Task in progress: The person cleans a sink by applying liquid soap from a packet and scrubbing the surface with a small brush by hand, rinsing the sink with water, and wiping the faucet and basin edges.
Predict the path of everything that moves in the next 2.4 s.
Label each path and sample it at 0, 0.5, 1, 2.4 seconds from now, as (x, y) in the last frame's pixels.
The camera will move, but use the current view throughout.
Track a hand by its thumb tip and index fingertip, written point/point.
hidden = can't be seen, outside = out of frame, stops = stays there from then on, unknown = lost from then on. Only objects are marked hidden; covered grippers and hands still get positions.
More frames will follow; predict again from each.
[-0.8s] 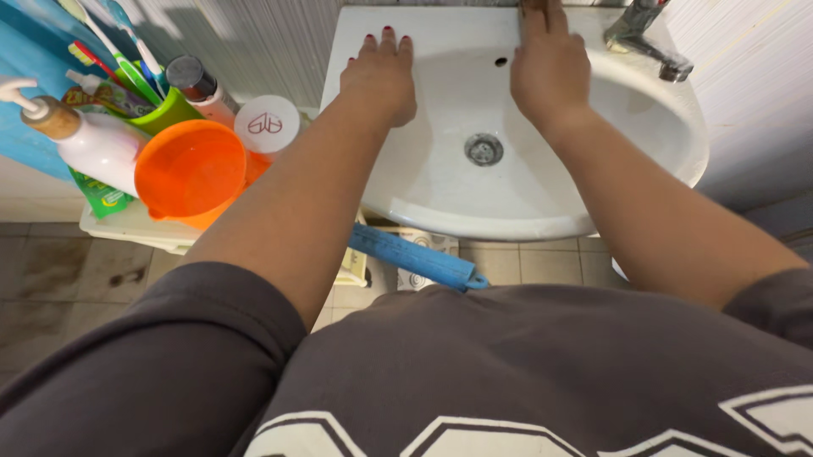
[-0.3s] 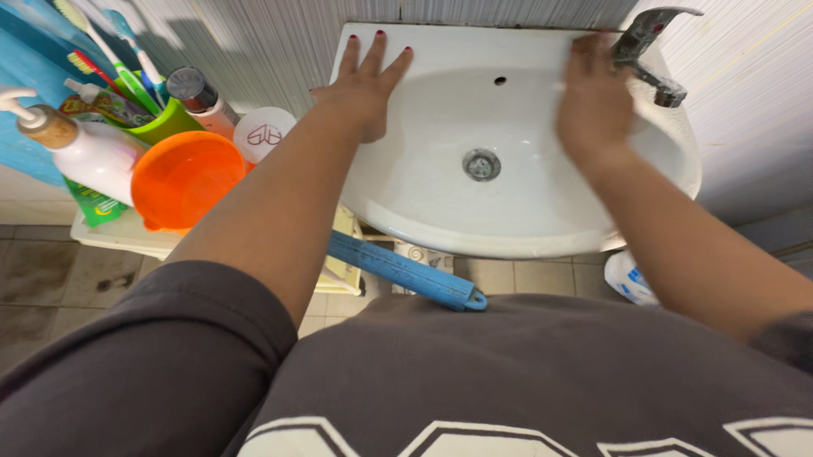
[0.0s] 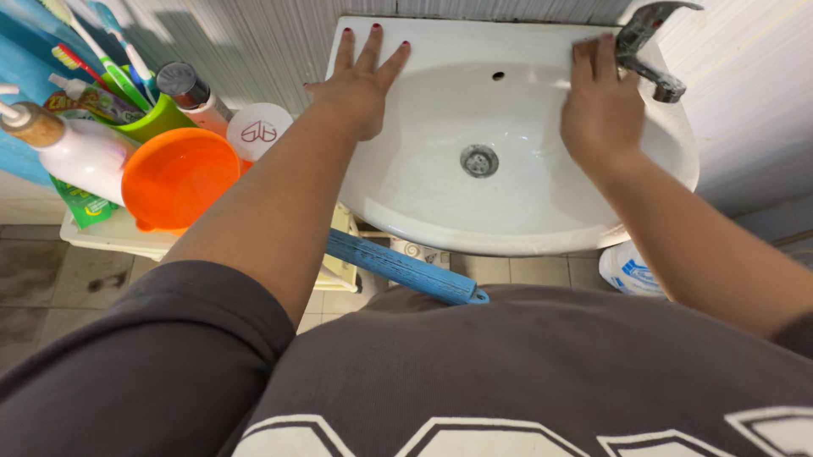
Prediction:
small brown scrub brush: (586, 56) (580, 46) (571, 94) (721, 111)
left hand: (350, 115)/(409, 46) (346, 117)/(405, 46) (460, 120)/(470, 54) (620, 55)/(674, 83)
right hand: (580, 96)/(585, 57) (571, 81)/(577, 39) (571, 111)/(570, 103) (723, 125)/(711, 97)

